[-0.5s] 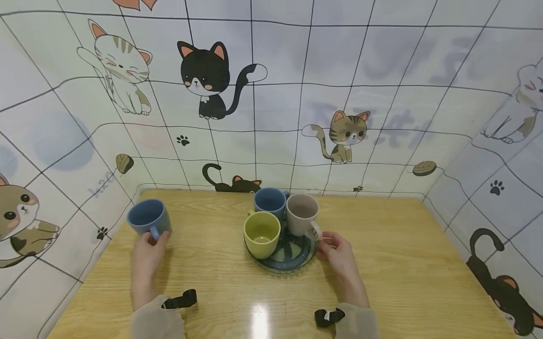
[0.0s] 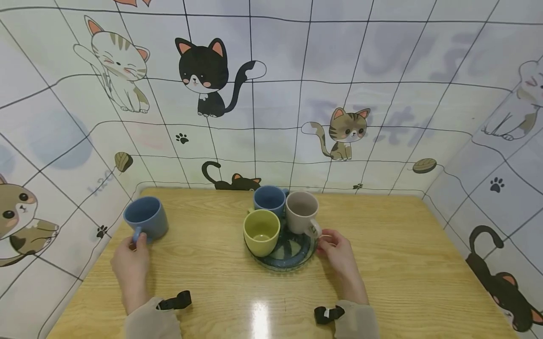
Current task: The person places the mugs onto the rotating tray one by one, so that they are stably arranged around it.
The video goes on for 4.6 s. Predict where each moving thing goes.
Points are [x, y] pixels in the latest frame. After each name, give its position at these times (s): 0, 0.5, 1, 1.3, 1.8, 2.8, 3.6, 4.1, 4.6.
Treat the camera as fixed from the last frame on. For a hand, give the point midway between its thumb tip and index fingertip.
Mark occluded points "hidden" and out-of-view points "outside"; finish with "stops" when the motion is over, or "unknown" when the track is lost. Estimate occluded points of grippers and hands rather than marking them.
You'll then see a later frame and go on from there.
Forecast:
blue mug: [146, 218] [146, 218] [144, 215] [152, 206] [193, 204] [264, 211] [299, 228] [300, 235] [299, 238]
left hand: [142, 237] [142, 234] [140, 233] [148, 225] [181, 224] [245, 233] [281, 246] [284, 251] [284, 253]

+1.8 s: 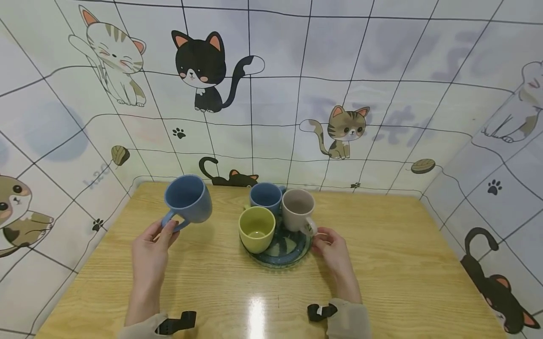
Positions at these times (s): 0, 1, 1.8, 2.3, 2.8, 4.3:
blue mug: [188, 200] [258, 209] [293, 227] [294, 233] [294, 236] [292, 237]
left hand: [176, 220] [239, 231] [275, 244] [279, 249] stops

